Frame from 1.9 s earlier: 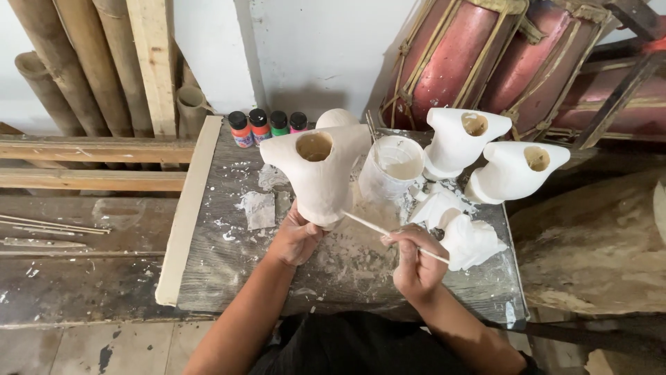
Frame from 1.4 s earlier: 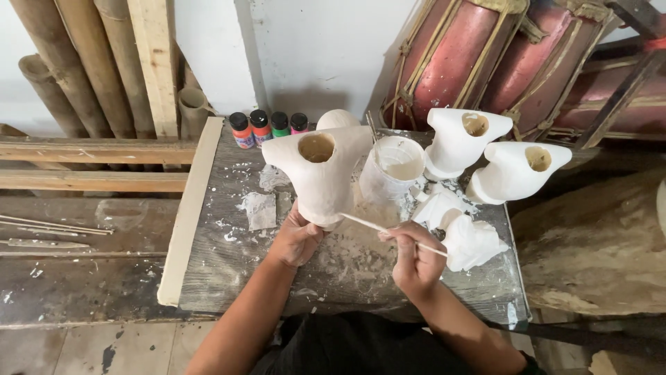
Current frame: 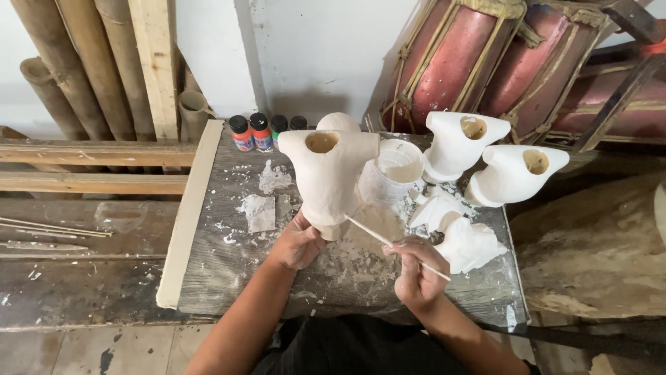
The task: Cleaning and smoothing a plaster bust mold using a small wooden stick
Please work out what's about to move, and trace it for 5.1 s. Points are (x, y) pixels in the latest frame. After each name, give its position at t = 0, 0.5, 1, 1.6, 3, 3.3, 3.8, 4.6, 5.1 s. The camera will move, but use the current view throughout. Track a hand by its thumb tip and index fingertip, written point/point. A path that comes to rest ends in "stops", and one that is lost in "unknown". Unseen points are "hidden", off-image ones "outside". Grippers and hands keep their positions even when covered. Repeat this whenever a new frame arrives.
white plaster torso bust: (327, 179) (337, 180) (337, 176) (346, 173) (340, 171) (339, 172) (342, 171) (351, 175) (352, 175)
thin wooden stick: (398, 248) (413, 230) (439, 221) (400, 219) (408, 258) (413, 258) (398, 263) (409, 262) (397, 268)
left hand: (317, 233)/(326, 199) (320, 227)/(338, 211) (330, 233)/(335, 199) (370, 238)/(363, 191) (366, 236)/(360, 197) (369, 234)/(349, 190) (366, 226)/(325, 183) stops
right hand: (407, 254)/(395, 246) (422, 239)/(409, 234) (442, 240)/(426, 230) (355, 244)/(381, 227) (425, 268)/(397, 259) (429, 270)/(404, 260) (413, 273)/(388, 264) (423, 273)/(398, 261) (412, 279)/(386, 265)

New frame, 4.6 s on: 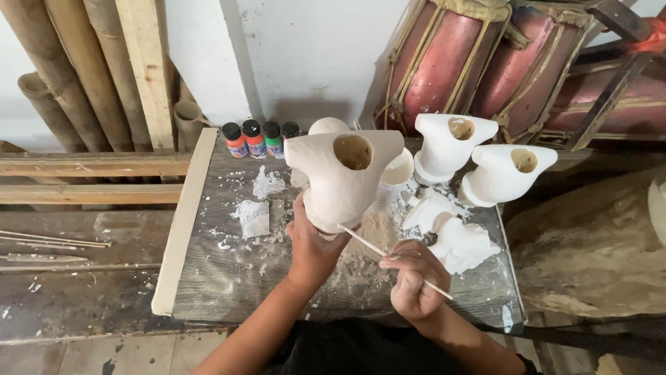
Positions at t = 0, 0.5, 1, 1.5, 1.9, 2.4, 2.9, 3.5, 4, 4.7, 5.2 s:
white plaster torso bust: (341, 178) (342, 178) (339, 176) (332, 175) (329, 176) (331, 181) (321, 189) (320, 189) (319, 192) (320, 176) (320, 175)
thin wooden stick: (396, 261) (384, 267) (391, 265) (405, 257) (405, 259) (420, 253) (421, 256) (413, 237) (406, 203) (387, 254) (389, 250)
left hand: (359, 228)/(313, 190) (357, 227)/(313, 188) (356, 225)/(314, 188) (354, 226)/(306, 188) (354, 227)/(306, 185) (357, 241)/(327, 195) (357, 250)/(341, 205) (350, 252)/(342, 208) (326, 264)/(338, 221) (303, 231)/(326, 204) (300, 231)/(324, 203)
right hand: (410, 273)/(387, 261) (398, 278)/(374, 265) (403, 277)/(382, 264) (416, 268)/(396, 256) (419, 266)/(399, 257) (439, 264)/(415, 249) (437, 267)/(410, 254) (435, 248)/(408, 239) (422, 207)/(414, 204) (384, 256)/(370, 247) (388, 247)/(377, 242)

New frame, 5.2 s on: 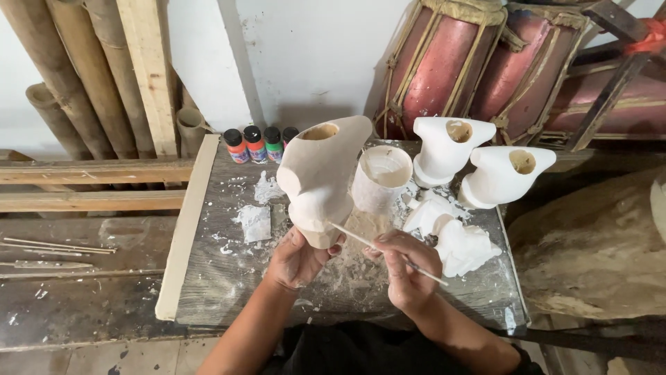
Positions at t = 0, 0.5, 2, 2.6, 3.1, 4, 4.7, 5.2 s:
white plaster torso bust: (321, 180) (321, 181) (333, 193) (313, 180) (315, 182) (317, 182) (323, 182) (323, 186)
thin wooden stick: (389, 254) (399, 233) (374, 219) (393, 240) (391, 256) (383, 260) (386, 265) (405, 240)
right hand: (388, 251)/(377, 246) (401, 233)/(390, 228) (372, 200)/(384, 219) (394, 248)/(390, 235) (391, 257)/(388, 257) (385, 266)/(382, 265) (388, 271)/(383, 267) (415, 244)/(412, 238)

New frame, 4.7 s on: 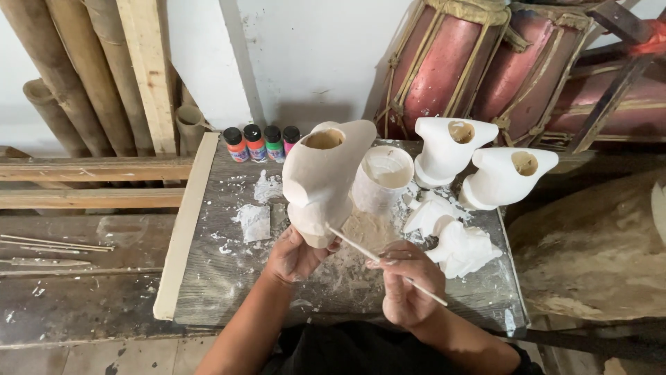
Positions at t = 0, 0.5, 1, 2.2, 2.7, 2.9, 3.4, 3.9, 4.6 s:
white plaster torso bust: (323, 181) (323, 185) (322, 183) (318, 184) (320, 186) (324, 189) (321, 188) (232, 166) (268, 175)
thin wooden stick: (387, 266) (406, 240) (402, 236) (389, 270) (400, 259) (403, 228) (393, 227) (422, 220) (402, 196)
left hand: (300, 235)/(320, 209) (295, 237)/(329, 210) (295, 237)/(329, 208) (294, 237)/(323, 206) (297, 230)/(331, 213) (293, 225)/(329, 210) (289, 229)/(329, 214) (290, 216)/(262, 181) (303, 214)/(262, 193)
right hand: (390, 272)/(384, 268) (416, 245)/(413, 238) (416, 240)/(410, 237) (393, 279)/(389, 273) (405, 269)/(401, 260) (401, 236)/(394, 231) (396, 238)/(386, 233) (434, 227)/(425, 219) (395, 216)/(386, 191)

